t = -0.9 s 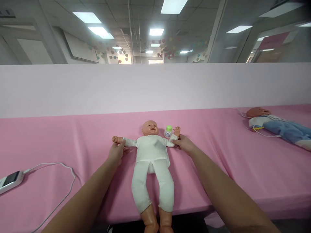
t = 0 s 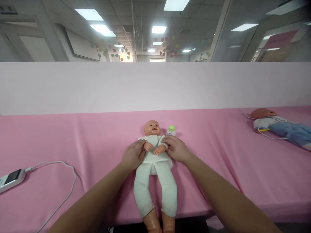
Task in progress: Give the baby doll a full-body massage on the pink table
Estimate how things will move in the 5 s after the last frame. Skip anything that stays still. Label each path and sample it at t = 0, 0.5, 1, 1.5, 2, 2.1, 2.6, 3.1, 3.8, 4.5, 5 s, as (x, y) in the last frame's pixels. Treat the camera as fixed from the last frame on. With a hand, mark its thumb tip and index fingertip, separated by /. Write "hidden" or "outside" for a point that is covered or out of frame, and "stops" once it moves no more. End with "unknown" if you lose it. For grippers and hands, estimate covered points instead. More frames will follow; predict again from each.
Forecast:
left hand: (144, 150)/(147, 142) (141, 147)/(143, 139) (130, 140)/(130, 139) (126, 137)/(126, 138) (139, 148)/(142, 139) (138, 149)/(142, 140) (139, 147)/(140, 141) (127, 140)/(126, 142) (135, 146)/(134, 138) (138, 149)/(141, 140) (127, 140)/(126, 140)
right hand: (168, 148)/(160, 144) (164, 150)/(158, 145) (174, 138)/(175, 138) (174, 137)/(175, 132) (167, 148)/(159, 145) (166, 149)/(158, 146) (168, 144)/(163, 138) (177, 139)/(179, 135) (167, 143)/(164, 136) (165, 149)/(159, 144) (176, 137)/(179, 131)

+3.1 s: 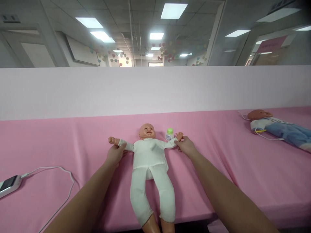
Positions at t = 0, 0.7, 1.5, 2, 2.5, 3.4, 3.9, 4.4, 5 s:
left hand: (126, 143)/(125, 146) (134, 150)/(133, 142) (137, 152)/(140, 144) (126, 144)/(126, 144) unknown
right hand: (176, 141)/(178, 138) (166, 146)/(163, 138) (164, 152)/(157, 147) (175, 140)/(178, 134) (171, 141)/(175, 131) (163, 150)/(159, 142) (177, 140)/(176, 136) (171, 139)/(173, 133) (162, 155)/(153, 151)

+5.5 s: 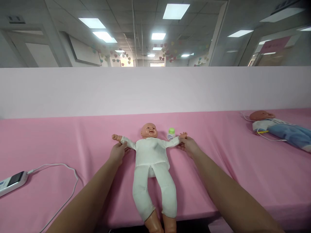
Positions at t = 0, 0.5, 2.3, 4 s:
left hand: (127, 142)/(128, 142) (127, 143)/(128, 143) (123, 142)/(127, 143) (120, 145)/(117, 145)

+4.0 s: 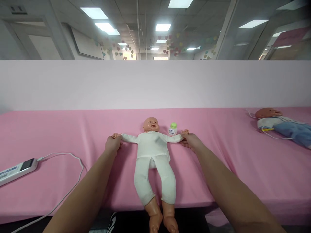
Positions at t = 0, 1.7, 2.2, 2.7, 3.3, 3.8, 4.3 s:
right hand: (180, 135)/(181, 135) (179, 133)/(180, 132) (177, 135)/(180, 131) (166, 138)/(166, 131) (161, 147)/(154, 143) (173, 134)/(176, 129) (180, 133)/(185, 129)

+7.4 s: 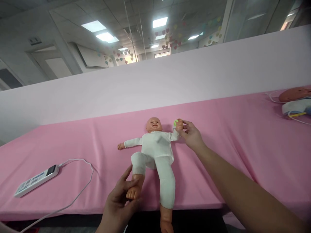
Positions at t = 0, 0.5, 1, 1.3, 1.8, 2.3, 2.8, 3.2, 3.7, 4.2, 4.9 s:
right hand: (177, 129)/(181, 122) (187, 133)/(191, 129) (167, 140)/(167, 128) (163, 147)/(156, 144) (164, 143)/(161, 140) (187, 133)/(190, 131) (174, 132)/(176, 124) (164, 149)/(158, 150) (170, 135)/(169, 129) (186, 132)/(188, 132) (165, 139)/(162, 139)

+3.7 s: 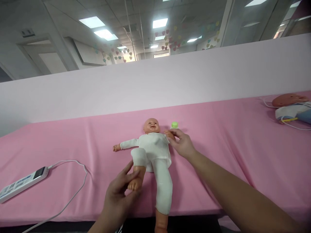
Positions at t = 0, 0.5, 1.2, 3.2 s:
left hand: (140, 187)/(138, 172) (135, 211)/(131, 195) (141, 163)/(137, 149) (136, 175)/(134, 163)
right hand: (168, 137)/(167, 131) (184, 134)/(186, 134) (162, 142)/(160, 141) (163, 144)/(160, 136)

